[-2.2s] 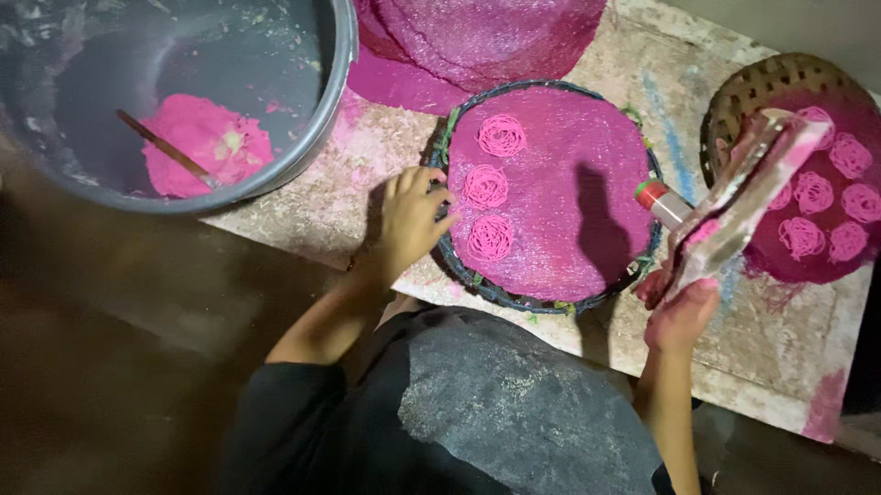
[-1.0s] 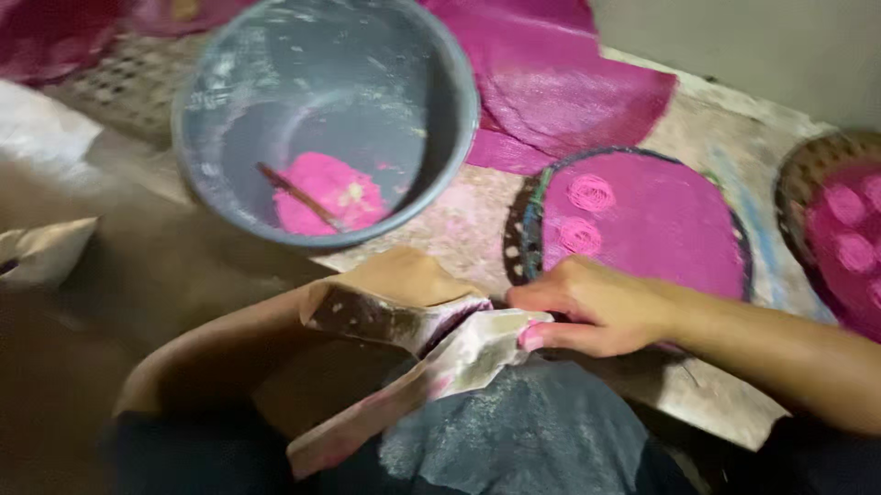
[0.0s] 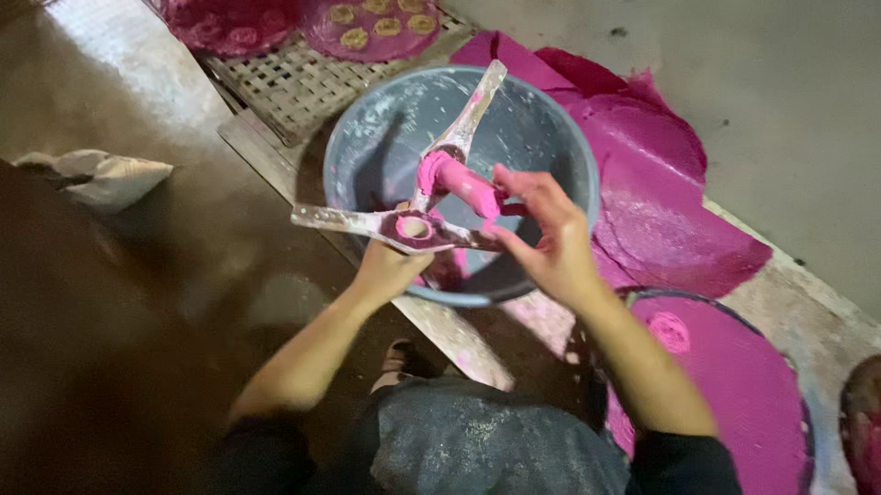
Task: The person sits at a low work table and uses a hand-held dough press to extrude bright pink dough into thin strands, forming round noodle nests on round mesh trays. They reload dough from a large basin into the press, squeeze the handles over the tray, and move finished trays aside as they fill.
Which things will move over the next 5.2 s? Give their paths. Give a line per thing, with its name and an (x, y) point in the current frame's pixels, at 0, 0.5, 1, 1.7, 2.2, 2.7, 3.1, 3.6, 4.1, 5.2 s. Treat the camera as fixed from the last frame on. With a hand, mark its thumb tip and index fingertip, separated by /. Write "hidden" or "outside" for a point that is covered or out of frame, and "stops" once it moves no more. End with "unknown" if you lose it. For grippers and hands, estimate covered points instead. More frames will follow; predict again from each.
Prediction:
wooden hand-held dough press: (429, 213) (391, 179) (371, 164) (370, 170) (364, 164) (380, 156) (400, 178) (409, 177) (391, 140) (377, 162)
thin wooden spatula: (408, 257) (408, 257) (420, 262) (455, 244) (432, 272) (480, 241) (430, 184) (426, 173) (395, 163) (449, 176)
lump of pink dough: (443, 264) (443, 264) (425, 270) (431, 280) (428, 277) (414, 253) (409, 266) stops
left hand: (434, 245)/(433, 227) (403, 200)/(389, 161) (390, 178)/(377, 146) (387, 187)/(379, 167) (385, 179)/(371, 146) (387, 177)/(375, 142) (414, 208)/(417, 167) (412, 203)/(414, 173) (398, 159)/(386, 109) (380, 191)/(381, 174)
right hand: (493, 232)/(500, 178) (432, 197)/(405, 165) (436, 274)/(438, 268) (462, 255)/(463, 245) (445, 292)/(450, 295) (507, 254)/(499, 255) (461, 193)/(464, 198) (427, 193)/(437, 180) (417, 212)/(411, 164) (500, 217)/(493, 207)

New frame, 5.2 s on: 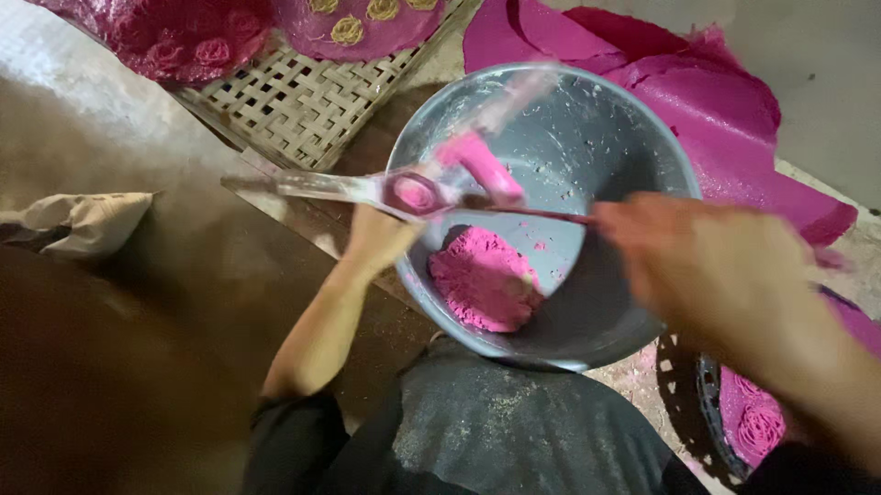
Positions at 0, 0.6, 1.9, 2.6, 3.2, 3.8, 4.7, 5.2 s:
wooden hand-held dough press: (427, 186) (540, 257) outside outside (837, 460) (860, 452) outside outside
thin wooden spatula: (551, 214) hidden (520, 317) stops
dark-rimmed round tray with pink mesh: (771, 399) (771, 399) (786, 395) (868, 426) stops
small clump of pink dough strands: hidden hidden hidden hidden hidden (767, 448) (763, 454) (737, 419)
left hand: (438, 219)/(433, 198) (506, 300)/(523, 249) (655, 357)/(659, 315) (854, 367)/outside (777, 335)/(790, 358) (812, 324)/(830, 349) (738, 461)/(771, 442) (718, 413)/(730, 399)
right hand: (622, 257)/(603, 239) (638, 223)/(676, 134) outside outside outside outside outside outside

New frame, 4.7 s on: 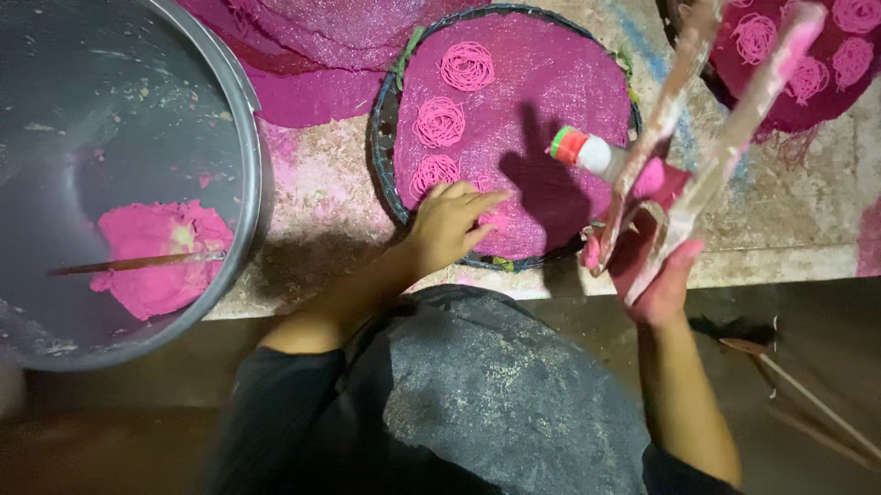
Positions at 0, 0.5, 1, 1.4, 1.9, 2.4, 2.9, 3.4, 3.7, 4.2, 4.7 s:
wooden hand-held dough press: (661, 186) (676, 214) (672, 219) (688, 196) (655, 165) (655, 206) (646, 202) (651, 197) (561, 217) (513, 177) (521, 177)
small clump of pink dough strands: (491, 213) (479, 190) (494, 208) (393, 202) hidden hidden hidden hidden hidden hidden hidden
left hand: (496, 228)/(513, 191) (477, 192)/(484, 170) (493, 212)/(502, 202) (378, 197)/(394, 190) (458, 227)/(441, 164) (593, 257)/(610, 241) (587, 255)/(602, 230) (584, 235)/(568, 209) (398, 96)/(515, 50) (370, 76)/(411, 107) (377, 64)/(420, 96)
right hand: (705, 247)/(618, 205) (703, 286)/(623, 230) (699, 293)/(631, 231) (719, 266)/(623, 225) (645, 220)/(602, 243) (636, 238)/(588, 276) (630, 235)/(584, 274) (661, 231)/(585, 263) (638, 235)/(588, 272) (566, 200)/(574, 230) (574, 196)/(593, 234)

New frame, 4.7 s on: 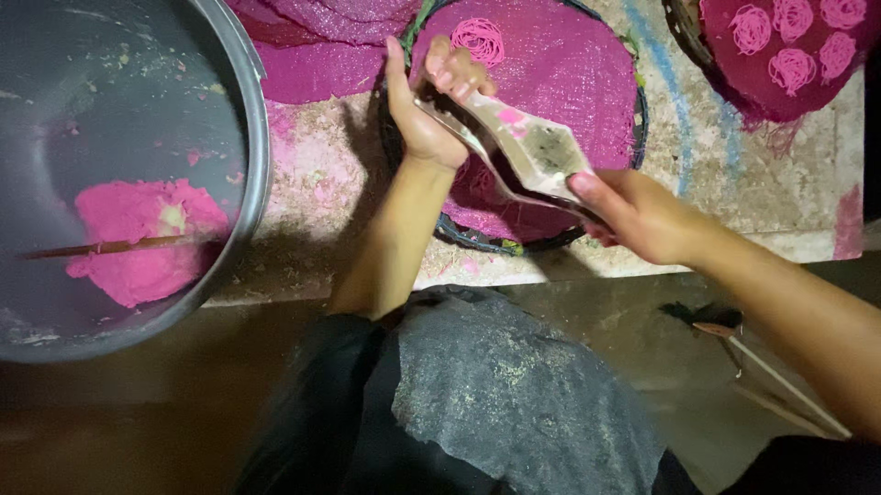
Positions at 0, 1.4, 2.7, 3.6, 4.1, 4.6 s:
wooden hand-held dough press: (526, 158) (564, 274) (574, 211) (483, 229) (478, 257) (314, 226)
left hand: (385, 38)/(429, 74) (591, 290)/(647, 240) (522, 250)/(541, 248) (451, 205)/(443, 164) (458, 250)/(423, 203) (344, 257)/(357, 185)
right hand: (577, 178)/(591, 217) (645, 266)/(658, 230) (689, 305)/(725, 303) (667, 164)/(666, 154) (492, 158)/(494, 140) (469, 167)/(470, 138)

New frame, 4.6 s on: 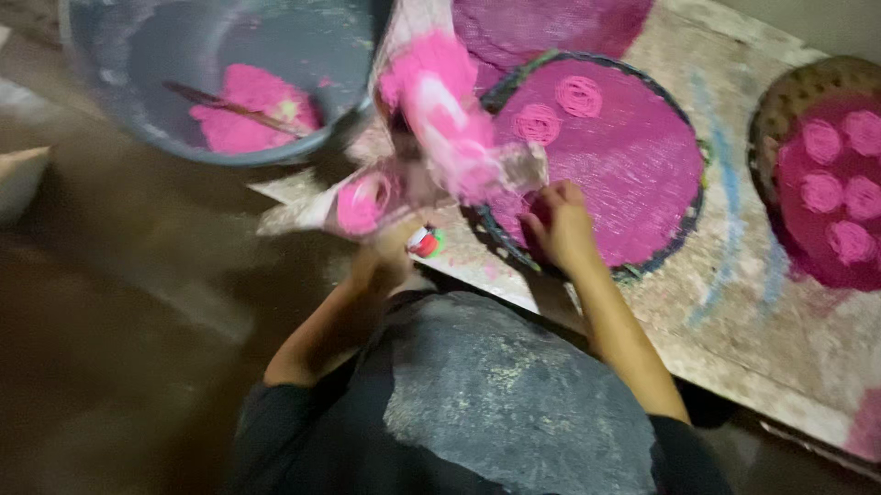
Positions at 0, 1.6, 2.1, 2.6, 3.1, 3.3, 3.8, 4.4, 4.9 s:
wooden hand-held dough press: (399, 165) outside (136, 64) (148, 83) (155, 78) (96, 26) (194, 36) (175, 26) (150, 13)
thin wooden spatula: (237, 110) (237, 110) (279, 124) (297, 67) (274, 126) (268, 104) (199, 8) (155, 5) (114, 3)
lump of pink dough: (255, 113) (255, 113) (293, 135) (273, 127) (242, 113) (187, 87) (69, 67) stops
left hand: (409, 198)/(446, 155) (103, 22)/outside (169, 82)/(172, 76) (187, 105)/(169, 80) (199, 98)/(195, 86) (138, 42)/(106, 18) (205, 66)/(196, 24) (181, 54)/(166, 11) (161, 42)/outside

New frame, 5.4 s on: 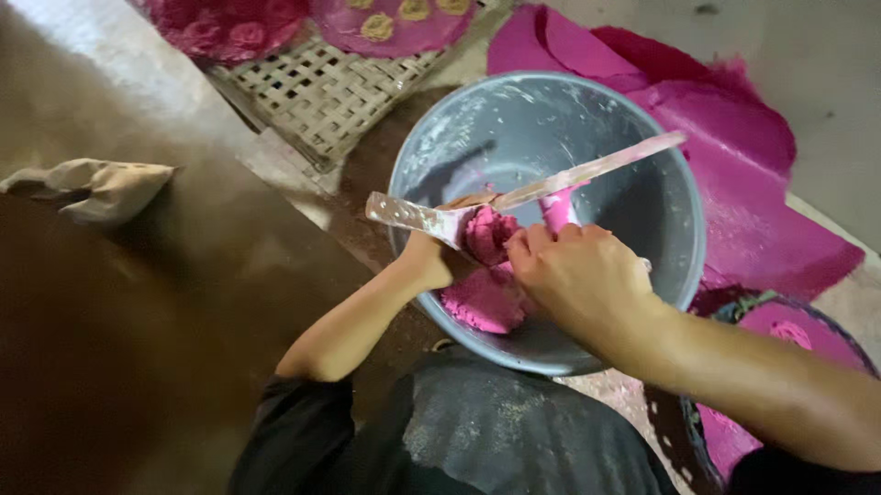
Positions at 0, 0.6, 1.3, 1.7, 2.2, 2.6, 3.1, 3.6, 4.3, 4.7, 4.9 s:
wooden hand-held dough press: (489, 223) (495, 227) (476, 219) (489, 222) (490, 221) (472, 183) (447, 156) (614, 302) outside outside outside
thin wooden spatula: (541, 244) (576, 254) (541, 244) (529, 244) (559, 269) (507, 236) (508, 251) (506, 279) (503, 319) stops
left hand: (498, 252)/(500, 210) (490, 248)/(497, 209) (473, 234)/(482, 203) (489, 248)/(494, 205) (490, 245)/(489, 185) (473, 203)/(455, 154) (463, 179)/(439, 124) (564, 338)/(591, 310) (751, 440)/(762, 445) outside (824, 444)/outside
right hand: (548, 263)/(542, 246) (544, 259)/(537, 240) (585, 264)/(569, 243) (566, 262)/(557, 247) (544, 267)/(541, 245) (535, 276)/(525, 231) (541, 286)/(527, 247) (757, 288)/(751, 218) outside outside outside

